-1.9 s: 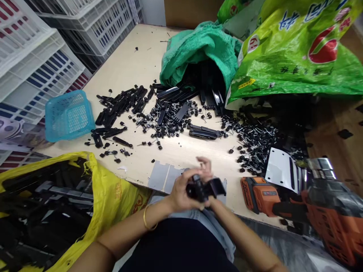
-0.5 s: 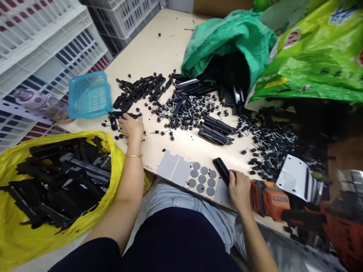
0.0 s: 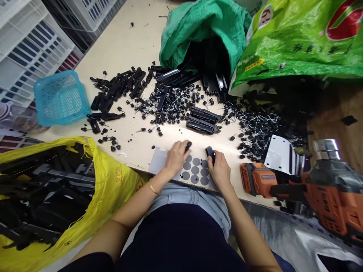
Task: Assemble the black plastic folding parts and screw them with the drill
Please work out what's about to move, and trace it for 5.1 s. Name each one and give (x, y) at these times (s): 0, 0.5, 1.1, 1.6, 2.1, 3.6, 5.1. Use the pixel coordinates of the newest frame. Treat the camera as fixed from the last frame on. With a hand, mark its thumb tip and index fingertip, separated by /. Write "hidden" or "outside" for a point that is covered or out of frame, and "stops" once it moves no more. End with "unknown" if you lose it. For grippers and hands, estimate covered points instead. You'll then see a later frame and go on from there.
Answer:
long black plastic channel bar: (211, 155) (220, 155) (208, 158) (206, 160) (206, 161) (210, 162) (211, 162)
short black plastic link: (187, 147) (195, 154) (197, 155) (197, 156) (197, 151) (201, 157) (206, 156)
left hand: (187, 147)/(186, 140) (197, 157)/(196, 149) (197, 157)/(198, 150) (197, 157)/(198, 151) (197, 153)/(200, 147) (202, 157)/(203, 152) (207, 156)/(211, 152)
right hand: (210, 156)/(211, 152) (223, 162)/(229, 158) (205, 161)/(208, 149) (204, 161)/(206, 151) (204, 161)/(206, 151) (208, 166)/(209, 151) (210, 168)/(214, 150)

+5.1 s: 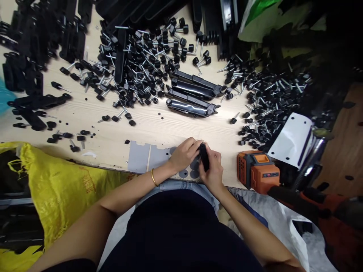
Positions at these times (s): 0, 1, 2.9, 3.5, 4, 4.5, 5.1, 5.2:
long black plastic channel bar: (204, 156) (208, 166) (187, 152) (177, 134) (185, 134) (184, 134) (185, 136) (184, 133)
short black plastic link: (197, 148) (197, 152) hidden (160, 147) (172, 157) stops
orange and black cordless drill: (306, 204) (310, 214) (340, 219) stops
right hand: (202, 161)/(208, 143) (280, 197)/(278, 191) (190, 158)/(193, 149) (265, 86)/(273, 78) (297, 57)/(293, 53) (285, 42)/(292, 31) (224, 172)/(231, 169) (220, 170)/(225, 170)

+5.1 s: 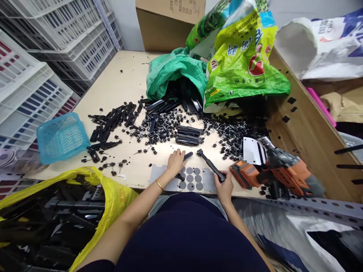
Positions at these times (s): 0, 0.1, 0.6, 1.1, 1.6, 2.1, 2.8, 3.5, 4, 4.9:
long black plastic channel bar: (186, 157) (185, 155) (192, 165) (197, 166) (196, 168) (197, 169) (201, 170) (203, 170) (202, 169) (190, 166)
short black plastic link: (180, 176) (180, 175) (185, 182) (190, 192) (197, 204) (198, 204) (201, 202) (200, 200) (200, 198) hidden
black plastic arm with forked end: (211, 165) (210, 167) (209, 148) (216, 149) (210, 149) (210, 149) (213, 153) (217, 154) (216, 153) (211, 162)
left hand: (185, 160)/(183, 154) (184, 158)/(184, 154) (196, 171)/(194, 166) (201, 171)/(199, 168) (197, 176)/(195, 169) (196, 177)/(193, 171) (197, 177)/(196, 171) (197, 176)/(198, 172) (196, 175)/(197, 171) (188, 167)/(190, 162)
right hand: (215, 174)/(219, 172) (214, 177)/(217, 176) (201, 154)/(197, 160) (207, 153)/(200, 159) (203, 157)/(197, 163) (203, 158)/(199, 165) (204, 155)/(202, 162) (207, 156)/(205, 161) (206, 153)/(203, 160) (195, 167)/(193, 161)

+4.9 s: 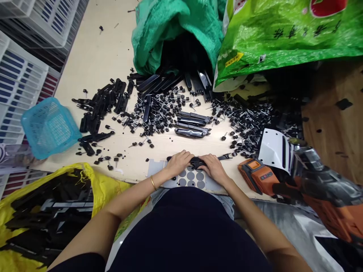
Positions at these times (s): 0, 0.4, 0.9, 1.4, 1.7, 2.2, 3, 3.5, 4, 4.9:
long black plastic channel bar: (193, 161) (194, 158) (196, 157) (191, 155) (191, 155) (191, 155) (190, 155) (191, 155) (191, 157) (183, 160)
black plastic arm with forked end: (218, 159) (219, 159) (222, 162) (218, 163) (218, 163) (218, 163) (220, 162) (219, 163) (220, 163) (217, 171)
left hand: (190, 163)/(192, 158) (191, 160)/(194, 155) (198, 159)/(206, 152) (163, 130)/(167, 128) (160, 118)/(165, 117) (169, 127)/(173, 123) (175, 147)/(173, 145) (177, 152)/(178, 151) (180, 157)/(182, 150) (192, 178)/(196, 154)
right hand: (198, 166)/(196, 158) (199, 164)/(198, 157) (239, 106)/(241, 106) (235, 128)/(241, 125) (238, 137)/(241, 133) (222, 147)/(223, 145) (203, 156)/(206, 154) (204, 165)/(204, 154) (205, 164)/(203, 154) (200, 171)/(197, 157)

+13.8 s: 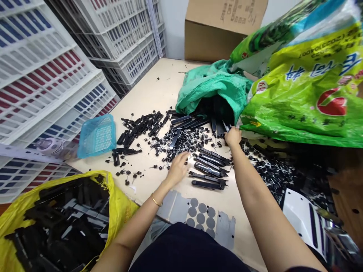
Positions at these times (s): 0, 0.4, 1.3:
long black plastic channel bar: (226, 127) (227, 132) (216, 215)
left hand: (189, 163)/(190, 152) (174, 143)/(172, 138) (150, 133)/(151, 130)
right hand: (225, 132)/(230, 128) (225, 140)/(230, 134) (220, 223)/(226, 227)

